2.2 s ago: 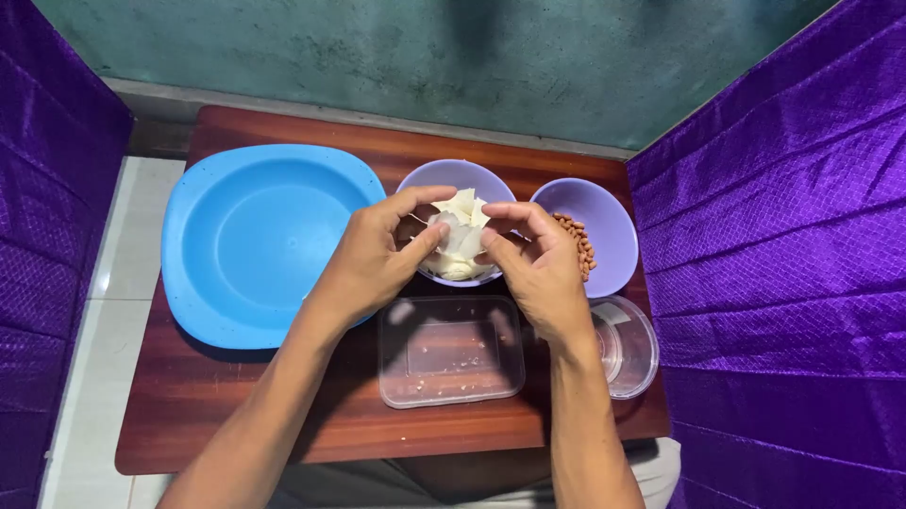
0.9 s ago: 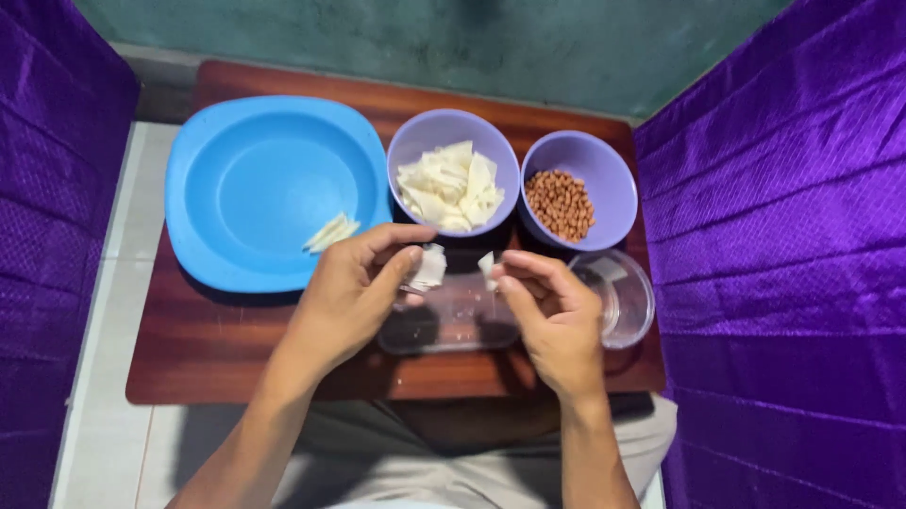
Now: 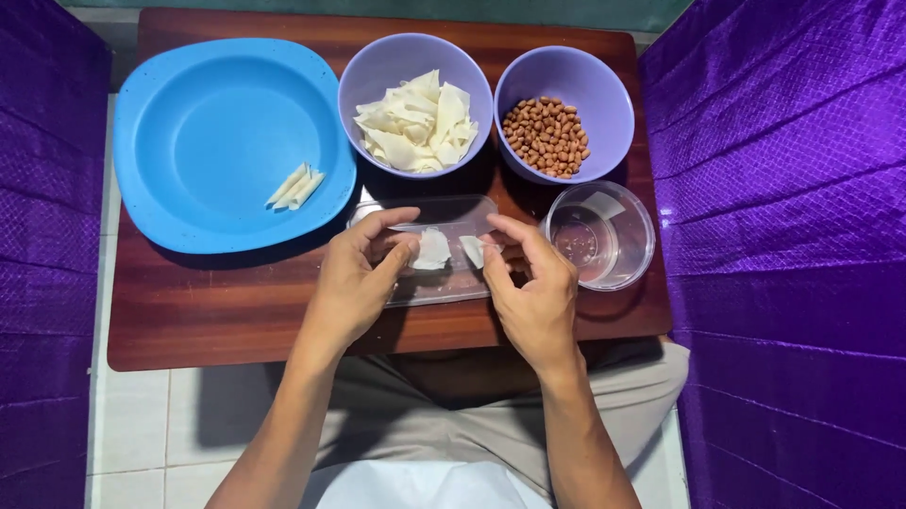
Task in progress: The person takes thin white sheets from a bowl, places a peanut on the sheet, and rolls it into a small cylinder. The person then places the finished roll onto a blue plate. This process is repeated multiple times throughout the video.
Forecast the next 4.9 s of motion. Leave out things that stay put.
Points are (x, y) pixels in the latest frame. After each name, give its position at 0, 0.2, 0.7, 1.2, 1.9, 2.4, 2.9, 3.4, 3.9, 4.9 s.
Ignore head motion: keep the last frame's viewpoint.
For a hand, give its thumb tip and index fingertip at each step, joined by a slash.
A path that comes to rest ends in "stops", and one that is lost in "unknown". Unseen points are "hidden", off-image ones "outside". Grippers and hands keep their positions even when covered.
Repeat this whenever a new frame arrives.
thin white wrapper sheet: (432, 250) (436, 248) (444, 266) (438, 262) (433, 268) (438, 273) (428, 274) (427, 270) (424, 252) hidden
small white wrapper scrap: (473, 250) (453, 280) hidden hidden hidden hidden hidden hidden hidden hidden
left hand: (414, 249)/(417, 214) (419, 251)/(420, 214) (433, 267)/(430, 226) (427, 267)/(421, 229) (417, 266)/(419, 243) (421, 285)/(427, 268) (424, 272)/(430, 247) (420, 258)/(425, 246) (418, 259)/(415, 246) (468, 208)/(481, 200)
right hand: (487, 249)/(485, 216) (463, 268)/(461, 226) (453, 258)/(466, 210) (448, 267)/(461, 224) (446, 270)/(449, 241) (459, 258)/(450, 243) (435, 276)/(428, 254) (442, 274)/(447, 241) (438, 273)/(430, 264) (541, 184)/(534, 180)

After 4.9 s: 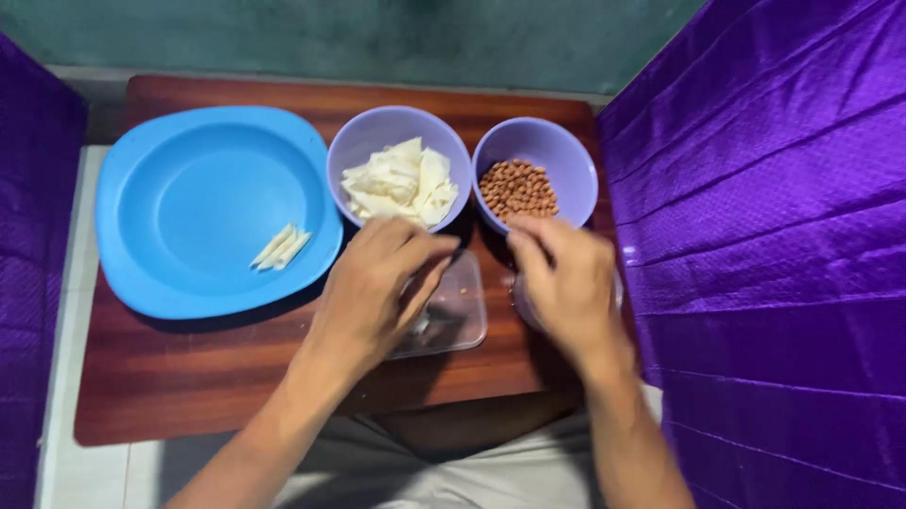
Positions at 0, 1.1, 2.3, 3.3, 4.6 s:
left hand: (448, 260)/(460, 252) (443, 252)/(456, 243) (401, 321)/(402, 315) (406, 321)/(406, 320) (406, 311)/(406, 312)
right hand: (515, 236)/(508, 231) (525, 200)/(523, 199) (416, 322)/(405, 311) (414, 318)/(404, 313) (412, 316)/(412, 311)

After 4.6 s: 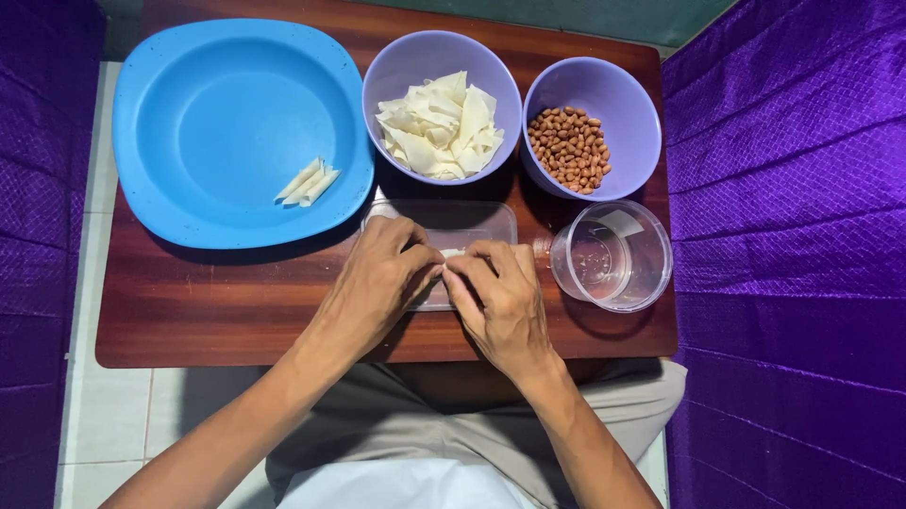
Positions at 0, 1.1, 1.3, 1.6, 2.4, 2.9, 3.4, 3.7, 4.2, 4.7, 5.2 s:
thin white wrapper sheet: (452, 256) (293, 298) (328, 295) (440, 277) (599, 256) (596, 258) (600, 263) (600, 270) (597, 271) (574, 276) (562, 283)
left hand: (438, 265)/(437, 267) (330, 299)/(342, 293) (346, 300)/(361, 295) (437, 284)/(450, 289) (576, 263)/(580, 271) (573, 268)/(580, 272) (580, 264)/(581, 285) (572, 268)/(574, 296) (577, 277)/(576, 292) (562, 295)/(553, 289) (554, 299)/(546, 288)
right hand: (445, 271)/(445, 265) (317, 309)/(320, 295) (368, 312)/(366, 281) (525, 295)/(518, 272) (696, 315)/(614, 267) (635, 320)/(592, 264) (609, 278)/(617, 266) (598, 292)/(599, 280) (602, 287)/(592, 276) (568, 316)/(576, 285) (562, 314)/(562, 287)

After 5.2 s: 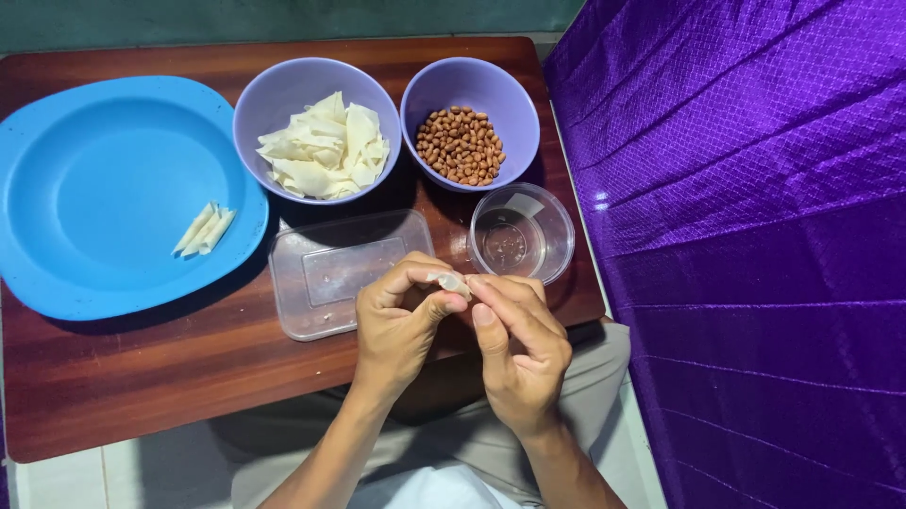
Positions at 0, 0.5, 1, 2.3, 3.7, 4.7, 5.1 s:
thin white wrapper sheet: (453, 284) (390, 299) (182, 268) hidden (177, 245) stops
thin white wrapper sheet: hidden hidden hidden hidden (328, 207) (348, 306) (353, 298)
left hand: (466, 299)/(457, 290) (410, 319)/(387, 303) (161, 290)/(153, 278) (156, 226)/(165, 227) (287, 198)/(307, 207) (343, 314)/(344, 303) (344, 311)/(341, 310)
right hand: (472, 312)/(466, 286) (394, 314)/(391, 304) (159, 273)/(166, 271) (217, 246)/(157, 219) (356, 211)/(371, 156) (367, 328)/(350, 313) (376, 318)/(357, 308)

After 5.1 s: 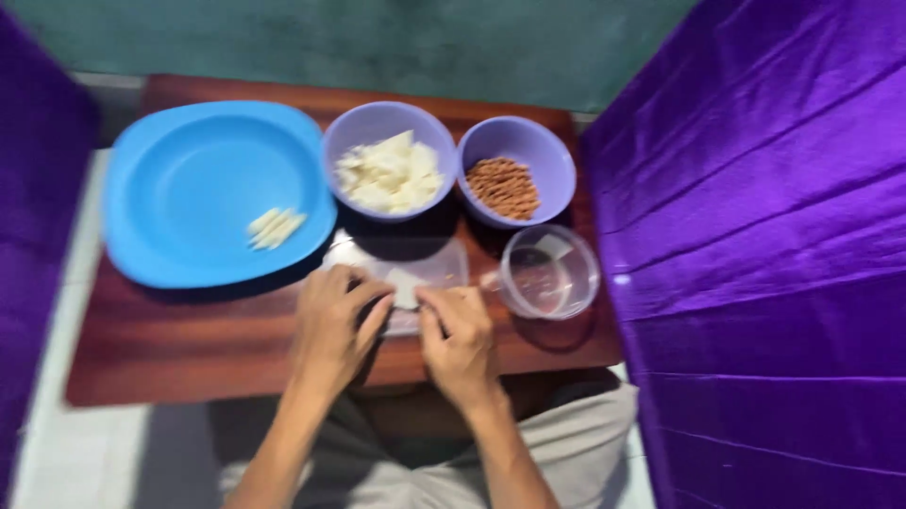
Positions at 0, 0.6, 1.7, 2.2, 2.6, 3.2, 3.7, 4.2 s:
thin white wrapper sheet: (405, 288) hidden (422, 272) stops
left hand: (394, 300)/(390, 299) (447, 245)/(456, 229) (482, 197)/(477, 191) (481, 196)/(475, 191) (481, 198)/(475, 191) (479, 196)/(477, 157) (476, 195)/(477, 160) (435, 248)/(439, 234)
right hand: (425, 307)/(411, 294) (495, 231)/(500, 229) (527, 198)/(517, 196) (502, 194)/(499, 190) (499, 192)/(501, 192) (485, 186)/(481, 181) (486, 187)/(482, 186) (477, 267)/(463, 250)

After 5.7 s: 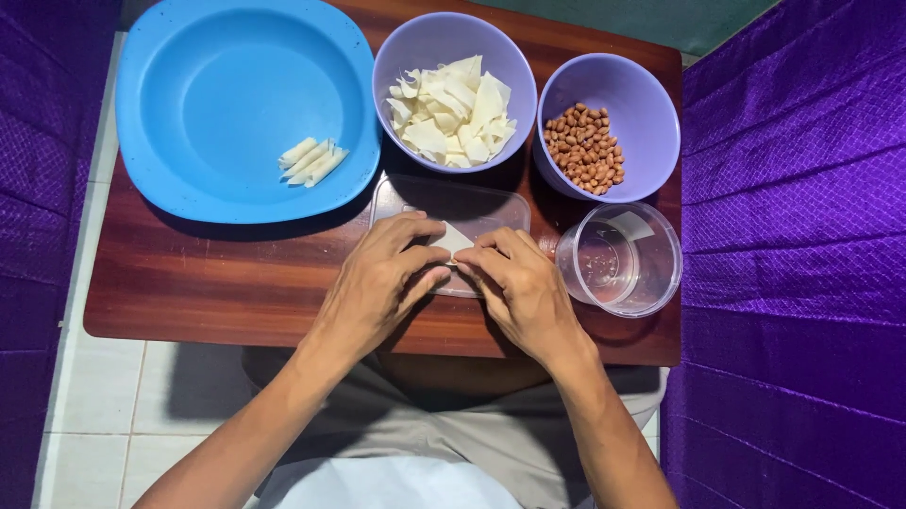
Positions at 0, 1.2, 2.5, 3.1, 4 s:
left hand: (445, 269)/(448, 260) (443, 259)/(443, 256) (447, 255)/(448, 252) (449, 252)/(448, 246) (438, 217)/(454, 205)
right hand: (462, 264)/(457, 265) (451, 259)/(450, 256) (453, 260)/(457, 255) (456, 253)/(459, 251) (468, 242)/(465, 242)

